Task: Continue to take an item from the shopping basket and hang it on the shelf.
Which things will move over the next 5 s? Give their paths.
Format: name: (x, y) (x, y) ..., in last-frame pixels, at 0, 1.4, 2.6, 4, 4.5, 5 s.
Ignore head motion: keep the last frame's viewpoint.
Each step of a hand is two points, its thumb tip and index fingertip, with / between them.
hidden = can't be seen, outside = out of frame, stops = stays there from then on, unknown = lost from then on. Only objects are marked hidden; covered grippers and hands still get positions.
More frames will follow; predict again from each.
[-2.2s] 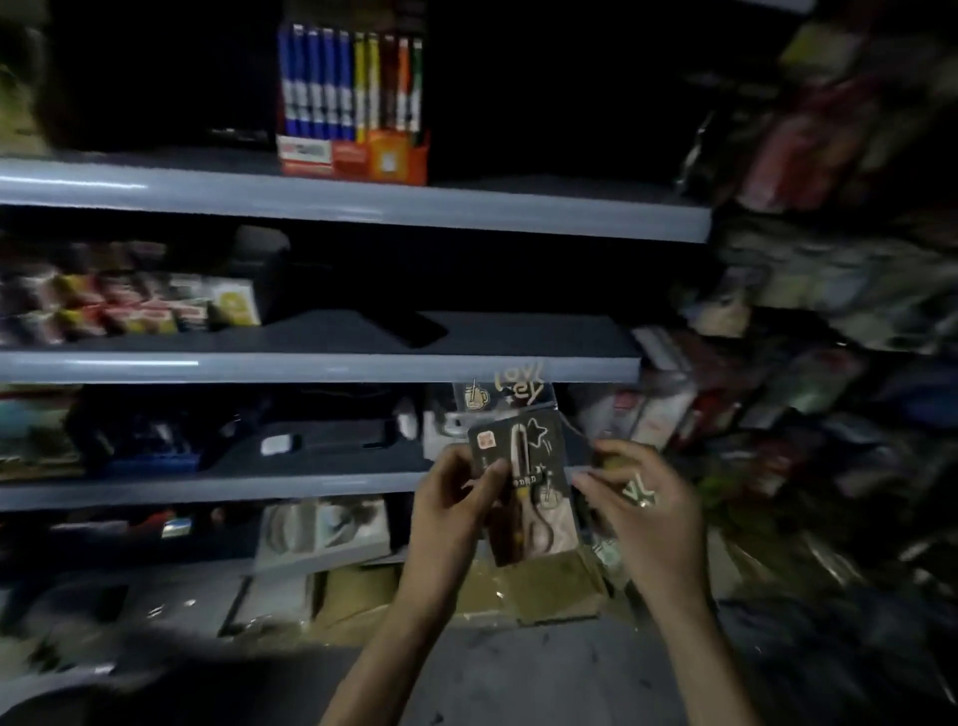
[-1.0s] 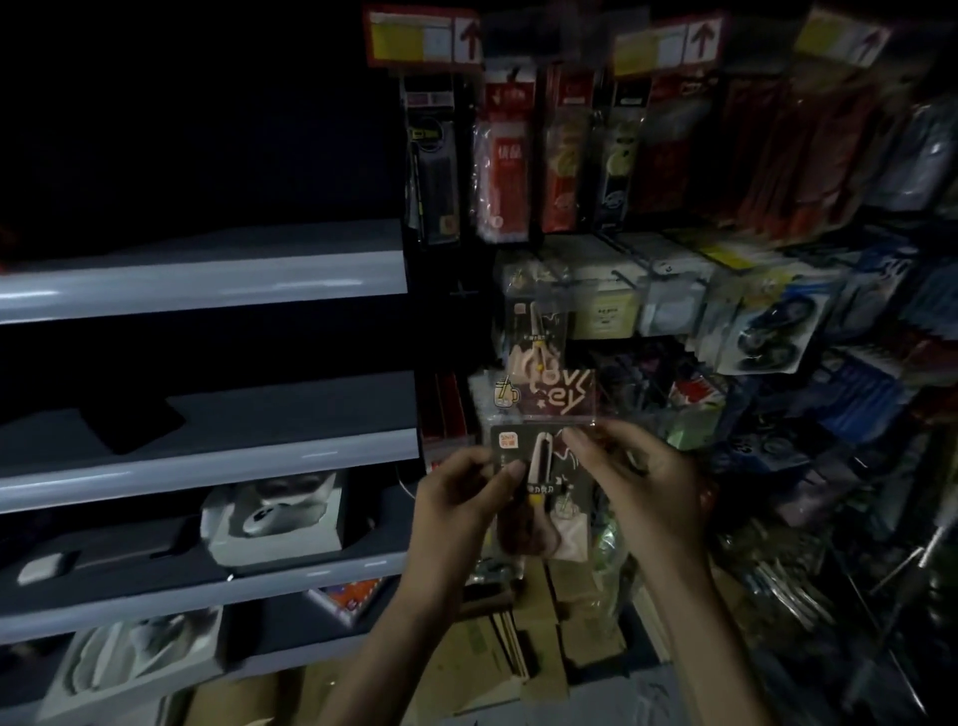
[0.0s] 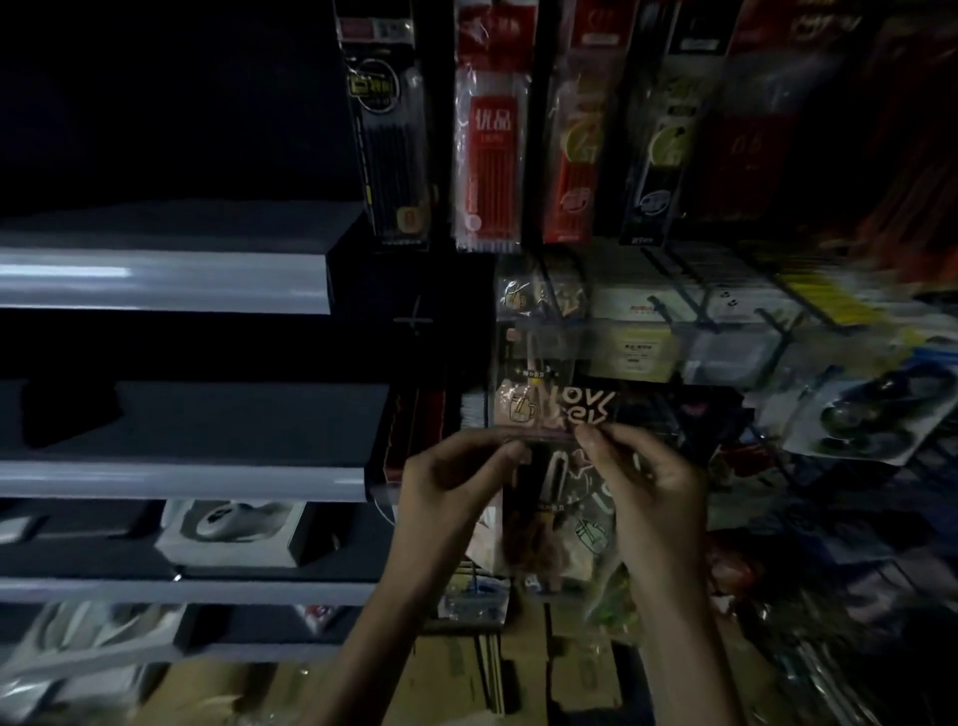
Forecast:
pink scissors pack: (551, 486) (555, 412) (556, 390) (552, 402) (548, 398) (538, 373)
teal scissors pack: (593, 542) (610, 504) (578, 474) (585, 508) (582, 512) (572, 472)
clear plastic price tag holder: (539, 338) (548, 294) (551, 294) (551, 339) stops
left hand: (513, 453)/(525, 447) (517, 344)/(528, 316) (555, 377)/(535, 315) (517, 432)/(512, 399) (515, 426)/(512, 419) (505, 397)/(504, 394)
right hand: (586, 432)/(588, 428) (582, 356)/(583, 356) (568, 337)/(569, 345) (577, 410)/(592, 400) (567, 417)/(584, 405) (554, 384)/(576, 385)

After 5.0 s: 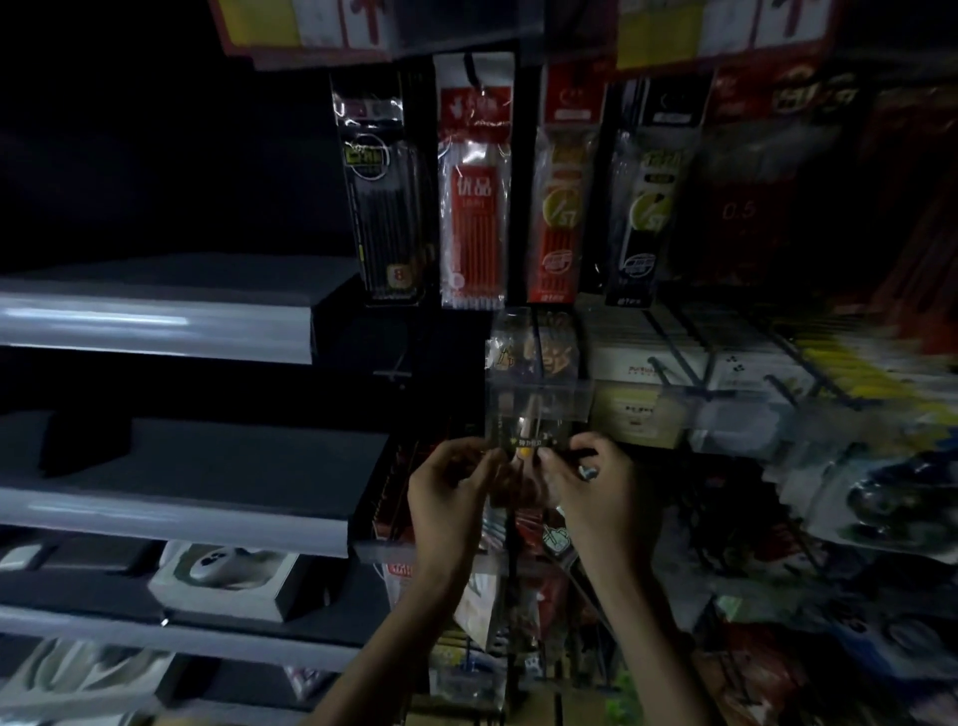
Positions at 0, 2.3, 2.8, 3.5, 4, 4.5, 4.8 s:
teal scissors pack: (560, 542) (582, 561) (534, 566) (464, 574) (546, 574) (643, 574) (626, 578)
clear plastic price tag holder: (539, 403) (539, 403) (539, 403) (539, 403) (539, 403) (541, 399) (547, 365)
left hand: (495, 455)/(493, 452) (493, 476)/(464, 455) unknown
right hand: (545, 444)/(568, 446) (628, 460)/(598, 477) unknown

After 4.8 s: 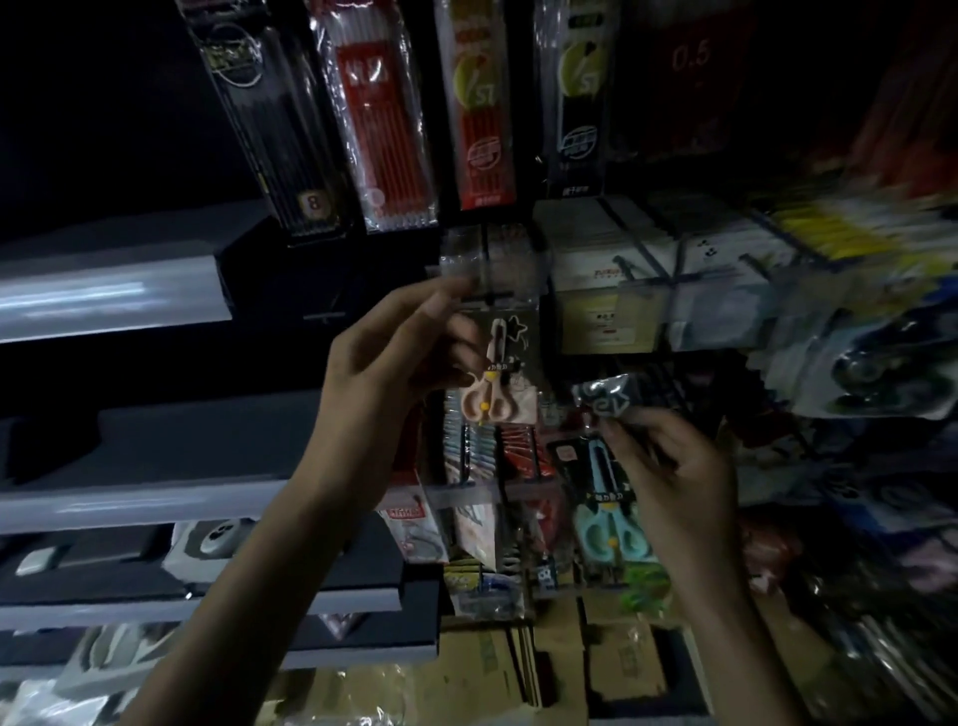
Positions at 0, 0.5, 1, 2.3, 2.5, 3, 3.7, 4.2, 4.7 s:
teal scissors pack: (606, 486) (516, 410) (498, 391) (500, 384) (498, 383) (498, 355) (503, 351) stops
clear plastic price tag holder: (491, 278) (490, 275) (491, 273) (493, 319) stops
left hand: (435, 304)/(468, 296) (432, 321)/(466, 284) (434, 323)/(460, 288) (462, 418)/(460, 406) (464, 419)/(466, 414) (465, 384)/(463, 386) (479, 402)/(460, 372) (482, 399)/(471, 379) (480, 400)/(451, 365)
right hand: (605, 427)/(609, 429) (530, 338)/(531, 341) (517, 320)/(517, 318) (526, 361)/(542, 342) (520, 385)/(542, 363) (510, 358)/(536, 345) (525, 396)/(562, 358) (525, 379)/(550, 353) (516, 391)/(556, 351)

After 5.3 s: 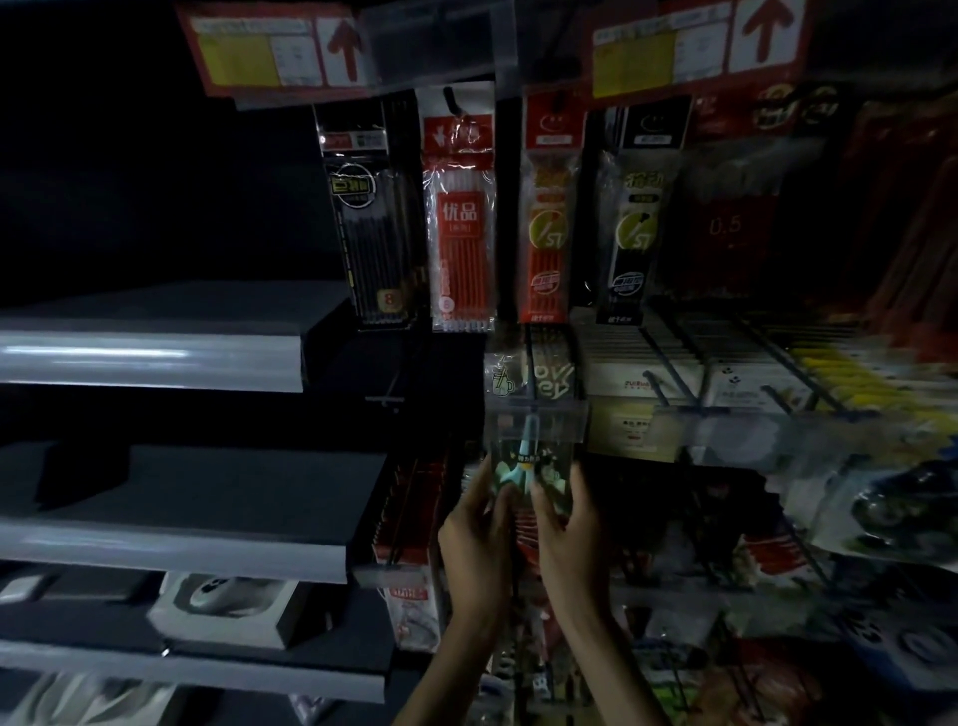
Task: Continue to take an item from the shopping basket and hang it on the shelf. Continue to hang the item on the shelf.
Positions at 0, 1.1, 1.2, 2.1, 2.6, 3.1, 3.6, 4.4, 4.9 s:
teal scissors pack: (533, 442) (517, 461) (517, 461) hidden hidden hidden hidden hidden hidden
left hand: (508, 491)/(489, 457) (348, 684)/(344, 646) outside/(280, 712) unknown
right hand: (537, 476)/(563, 452) (412, 652)/(418, 620) (343, 694)/(348, 654) unknown

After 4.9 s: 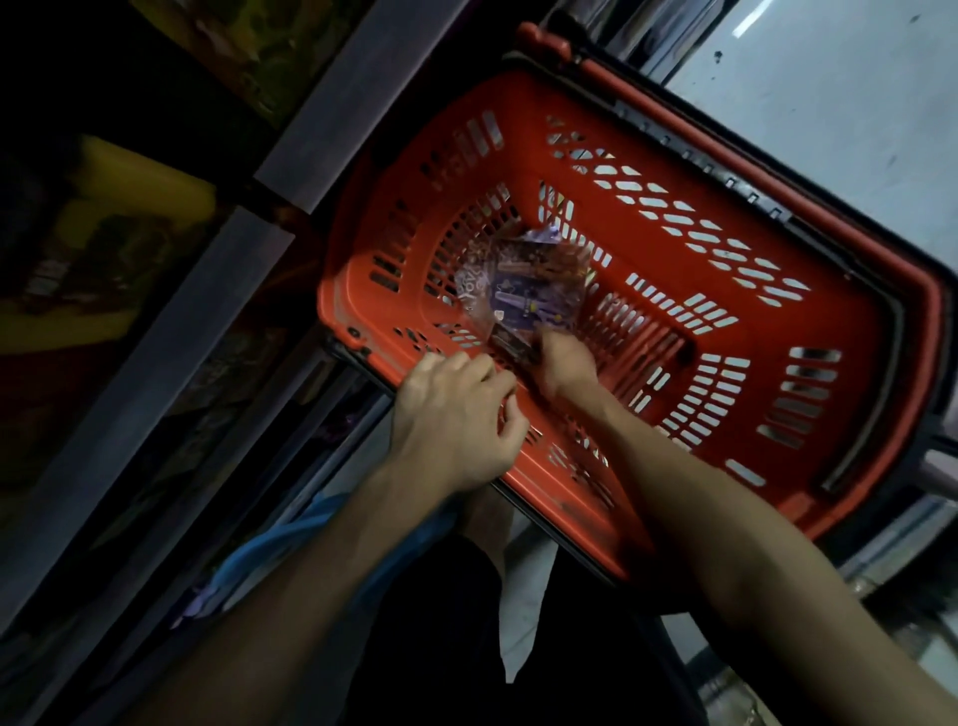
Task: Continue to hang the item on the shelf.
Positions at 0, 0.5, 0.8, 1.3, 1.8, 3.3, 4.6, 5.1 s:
pink scissors pack: hidden (545, 327) (567, 311) (893, 314) hidden hidden hidden hidden
teal scissors pack: (516, 341) (591, 322) (643, 308) outside hidden hidden hidden hidden
left hand: (507, 397)/(494, 402) (521, 389)/(502, 339) (583, 331)/(584, 341) (913, 403)/(857, 343) unknown
right hand: (526, 358)/(535, 351) (597, 346)/(611, 318) (656, 352)/(675, 307) outside unknown

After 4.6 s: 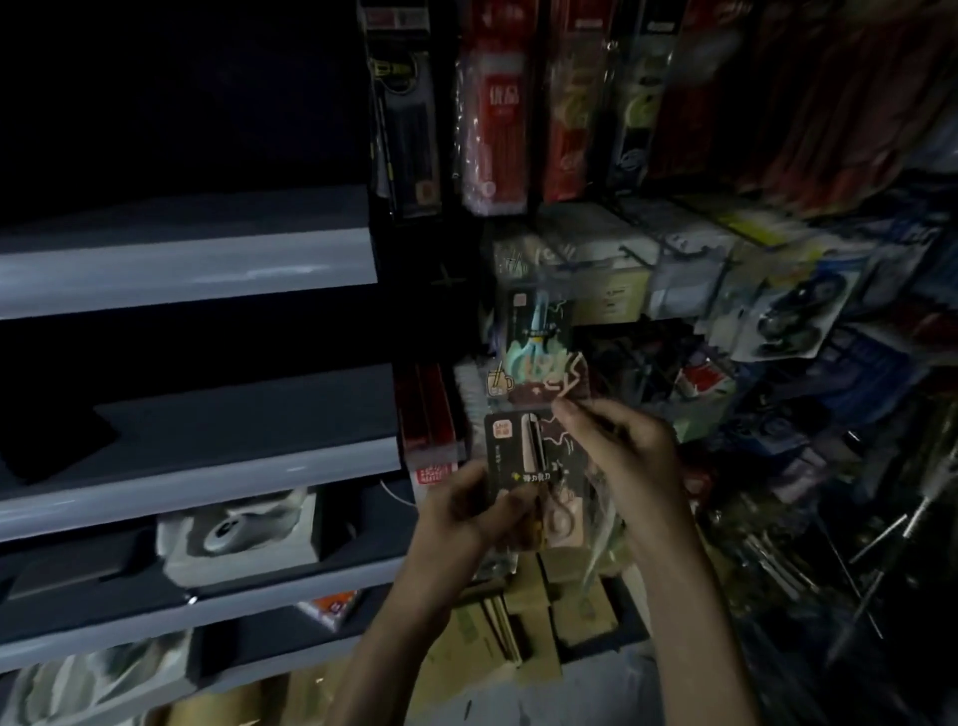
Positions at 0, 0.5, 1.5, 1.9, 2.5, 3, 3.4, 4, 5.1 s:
pink scissors pack: (536, 457) (558, 400) (618, 376) (599, 377) (564, 345) (568, 334) (565, 338) (562, 336) (551, 326)
teal scissors pack: (602, 531) (618, 469) (666, 446) (650, 443) (603, 409) (592, 401) (596, 402) (611, 399) (614, 398)
clear plastic price tag holder: (539, 292) (539, 292) (564, 286) (568, 251) (571, 249) (556, 245) (562, 249) (561, 288) (561, 288)
left hand: (522, 490)/(528, 479) (517, 371)/(524, 368) (541, 297)/(563, 311) (539, 272)/(559, 258) (564, 286)/(561, 257) (567, 324)/(551, 258) (558, 332)/(561, 274) (537, 359)/(534, 339) (520, 334)/(521, 336)
right hand: (564, 407)/(556, 406) (577, 359)/(575, 356) (628, 342)/(628, 333) (615, 328)/(612, 326) (583, 289)/(576, 295) (574, 283)/(569, 286) (571, 285)/(570, 295) (572, 284)/(576, 293) (572, 317)/(581, 330)

